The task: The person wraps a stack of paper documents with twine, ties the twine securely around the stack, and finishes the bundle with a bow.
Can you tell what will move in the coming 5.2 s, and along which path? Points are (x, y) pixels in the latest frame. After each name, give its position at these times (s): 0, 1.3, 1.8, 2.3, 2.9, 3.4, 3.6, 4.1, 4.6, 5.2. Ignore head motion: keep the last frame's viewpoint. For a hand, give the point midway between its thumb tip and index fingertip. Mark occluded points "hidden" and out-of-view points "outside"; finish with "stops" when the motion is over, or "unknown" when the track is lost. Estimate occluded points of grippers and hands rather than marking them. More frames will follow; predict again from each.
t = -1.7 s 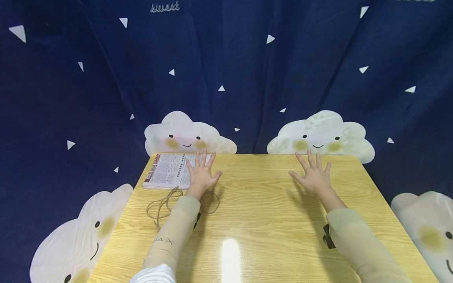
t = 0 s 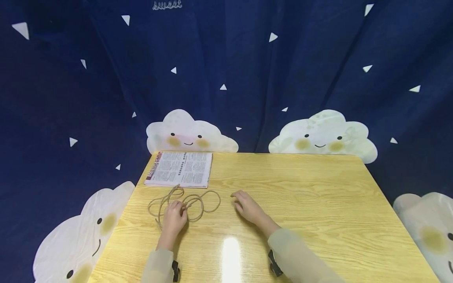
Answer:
brown twine: (188, 203) (198, 208) (226, 205) (243, 201) (255, 197) (258, 199) (258, 200) (254, 202) (255, 201) (256, 206)
left hand: (188, 207) (193, 209) (204, 200) (206, 194) (199, 193) (189, 191) (190, 193) (204, 190) (247, 206) (240, 209)
right hand: (235, 200) (235, 212) (266, 199) (297, 191) (324, 202) (333, 206) (333, 208) (312, 195) (271, 201) (276, 206)

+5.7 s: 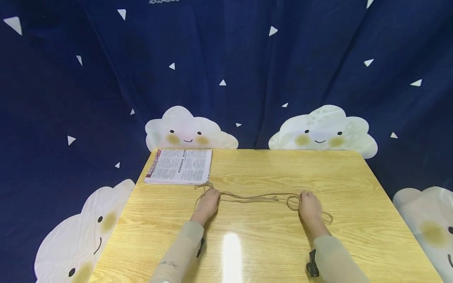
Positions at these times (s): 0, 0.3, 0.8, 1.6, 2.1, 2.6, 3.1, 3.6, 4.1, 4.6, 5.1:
brown twine: (260, 198) (263, 197) (264, 202) (263, 206) (268, 207) (268, 212) (264, 203) (264, 205) (264, 206) (265, 205) (264, 200)
left hand: (222, 199) (214, 191) (199, 183) (249, 204) (246, 208) (214, 198) (194, 193) (207, 187) (253, 198) (242, 200) (224, 195)
right hand: (302, 199) (312, 201) (323, 203) (302, 190) (309, 199) unknown

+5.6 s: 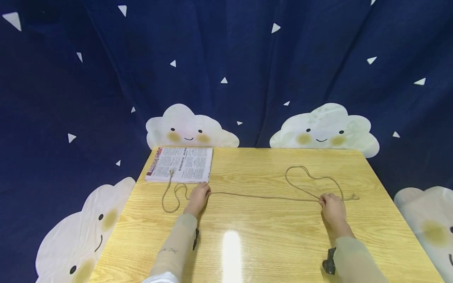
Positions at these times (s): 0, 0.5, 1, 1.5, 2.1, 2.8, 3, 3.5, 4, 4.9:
brown twine: (262, 197) (261, 195) (259, 193) (258, 194) (257, 193) (256, 191) (255, 184) stops
left hand: (213, 192) (205, 191) (197, 189) (192, 189) (183, 182) (166, 189) (166, 185) (168, 181) (163, 178) (163, 176)
right hand: (322, 201) (323, 198) (325, 199) (324, 199) (313, 191) (284, 187) (272, 186) (245, 180) (229, 179) (220, 178)

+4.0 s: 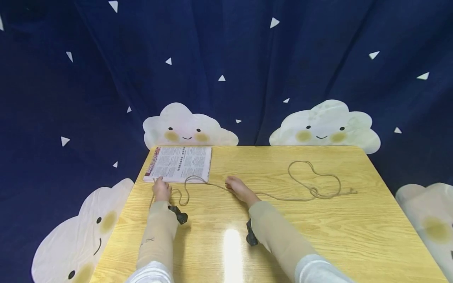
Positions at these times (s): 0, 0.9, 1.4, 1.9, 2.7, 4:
stack of newspapers: (178, 164) (179, 164) (179, 163) (179, 162) (185, 165) (196, 164)
right hand: (228, 179) (219, 178) (219, 179) (218, 179) (219, 176) (223, 173)

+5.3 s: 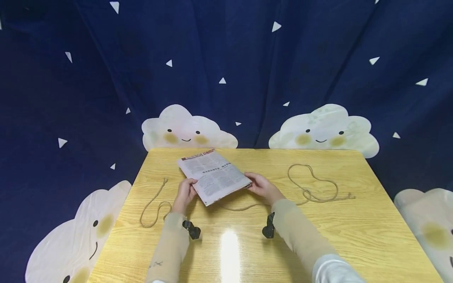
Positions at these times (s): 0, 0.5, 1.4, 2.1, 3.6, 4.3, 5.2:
brown twine: (255, 205) (255, 205) (255, 205) (255, 205) (255, 205) (255, 205) (280, 186)
stack of newspapers: (214, 175) (228, 182) (256, 197) (254, 203) (253, 204) (255, 193) (254, 188)
left hand: (200, 178) (213, 180) (237, 199) (235, 203) (234, 207) (236, 197) (239, 193)
right hand: (245, 174) (249, 183) (278, 202) (275, 207) (274, 210) (274, 200) (280, 191)

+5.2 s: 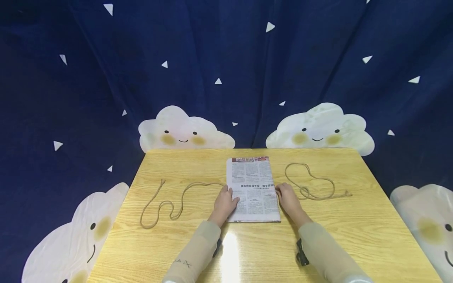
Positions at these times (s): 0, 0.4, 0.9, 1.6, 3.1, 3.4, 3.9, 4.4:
brown twine: (277, 185) (276, 184) (277, 183) (276, 184) (223, 189) (218, 164) (246, 169) (252, 177)
left hand: (236, 193) (237, 193) (237, 194) (236, 194) (211, 179) (223, 162) (257, 168) (256, 184)
right hand: (277, 190) (280, 188) (284, 184) (270, 194) (272, 198) stops

